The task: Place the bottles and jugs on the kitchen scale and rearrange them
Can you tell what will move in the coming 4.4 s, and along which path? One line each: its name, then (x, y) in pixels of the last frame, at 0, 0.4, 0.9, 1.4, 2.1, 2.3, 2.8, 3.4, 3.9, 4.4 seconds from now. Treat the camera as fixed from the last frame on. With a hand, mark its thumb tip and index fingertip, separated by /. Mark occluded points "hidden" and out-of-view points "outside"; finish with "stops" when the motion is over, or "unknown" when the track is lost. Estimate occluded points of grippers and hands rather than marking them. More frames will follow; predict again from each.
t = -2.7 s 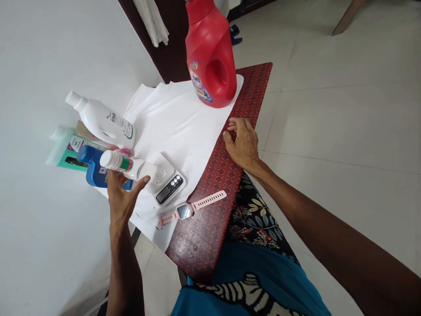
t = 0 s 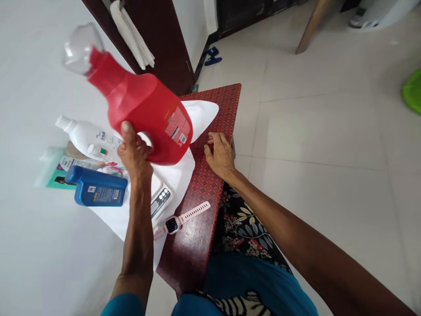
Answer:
red detergent jug: (146, 112) (99, 177) (110, 185) (112, 184) (110, 136) (116, 137) (113, 127) stops
white cloth: (174, 174) (174, 174) (174, 174) (174, 174) (174, 174) (174, 174) (174, 174) (162, 151) (157, 152) (157, 152)
left hand: (123, 118)/(134, 148) (67, 202)/(87, 216) (87, 203)/(103, 215) (101, 200)/(111, 214) (101, 136)/(109, 153) (107, 137)/(113, 145) (110, 124)/(116, 130) (121, 171)/(104, 164) (90, 214)/(73, 217) (97, 194)/(91, 197)
right hand: (207, 146)/(203, 135) (206, 148)/(204, 138) (207, 149)/(205, 139) (206, 148)/(205, 138) (207, 147)/(205, 138) (207, 147)/(205, 137) (202, 143)/(202, 131) (210, 121)/(205, 122) (178, 143)/(184, 145) (190, 155)/(195, 157)

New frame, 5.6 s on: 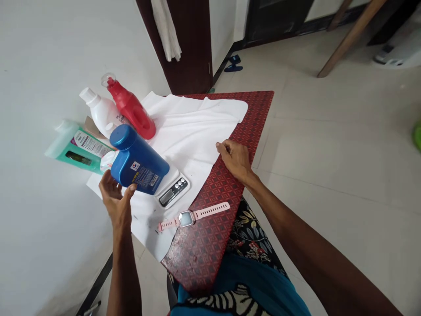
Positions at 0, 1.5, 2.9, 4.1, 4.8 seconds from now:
blue plastic bottle: (139, 163) (233, 81) stops
small clear bottle with white cap: (124, 138) (124, 138) (122, 149) (141, 165) (210, 109)
left hand: (135, 183)/(110, 169) (238, 95)/(215, 88) (118, 138)/(110, 140) (158, 170)/(143, 162) (225, 117)/(207, 113)
right hand: (217, 144)/(219, 154) (220, 153)/(221, 158) (218, 153)/(221, 159) (218, 152)/(219, 157) (221, 151)/(221, 155)

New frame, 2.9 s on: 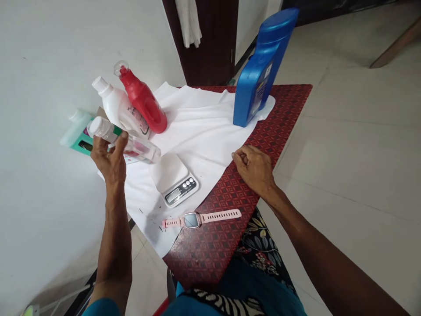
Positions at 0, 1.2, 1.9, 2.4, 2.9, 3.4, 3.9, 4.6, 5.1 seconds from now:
small clear bottle with white cap: (128, 143) (147, 161) (227, 104) (229, 107) stops
white detergent jug: (119, 106) (119, 106) (119, 106) (119, 106) (121, 115) (123, 122) (104, 129) (131, 150) (129, 152)
left hand: (124, 132)/(117, 133) (165, 168)/(149, 159) (245, 113)/(224, 107) (173, 114)/(150, 107) unknown

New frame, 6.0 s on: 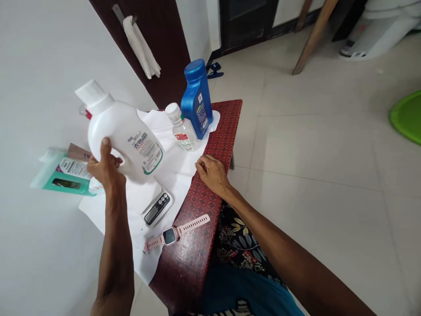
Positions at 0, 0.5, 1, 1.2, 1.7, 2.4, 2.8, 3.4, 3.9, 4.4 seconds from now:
red detergent jug: (87, 113) (87, 113) (104, 125) (113, 131) (113, 135) (81, 165) (89, 197) (76, 208) (83, 207) (85, 204)
white detergent jug: (122, 136) (153, 108) (160, 111) stops
left hand: (105, 137)/(105, 157) (130, 105)/(142, 121) (115, 120)/(115, 130) (107, 127)/(101, 138) (107, 130)/(117, 141) (73, 170)/(82, 189) (95, 200)/(96, 217) (87, 215)/(105, 212) (99, 214)/(113, 216) (103, 207)/(111, 214)

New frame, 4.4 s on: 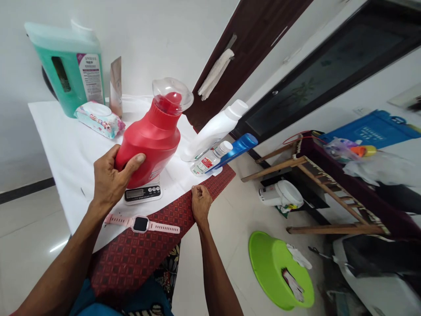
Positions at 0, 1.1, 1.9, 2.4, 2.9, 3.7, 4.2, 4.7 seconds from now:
red detergent jug: (150, 143) (207, 113) (202, 115) stops
pink and white wipes pack: (99, 120) (99, 120) (103, 120) hidden hidden (147, 162) (149, 163) (162, 118)
left hand: (141, 154)/(128, 163) (203, 113)/(191, 124) (123, 127)/(91, 108) unknown

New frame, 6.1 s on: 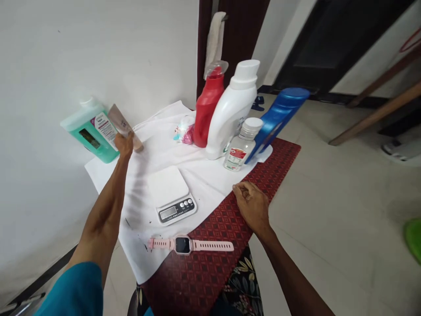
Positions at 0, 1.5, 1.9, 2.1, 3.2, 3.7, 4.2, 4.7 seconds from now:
beige tube: (124, 126) (160, 147) (195, 127) (198, 127) stops
green liquid jug: (93, 132) (93, 132) (93, 132) (93, 132) (96, 132) (102, 149) (142, 163) (144, 158)
left hand: (132, 133)/(129, 132) (172, 162)/(164, 161) (200, 139)/(194, 139) (201, 141)/(197, 138) (92, 127)/(91, 141) (96, 157)/(89, 168) (130, 164)/(120, 178) (136, 171)/(129, 173)

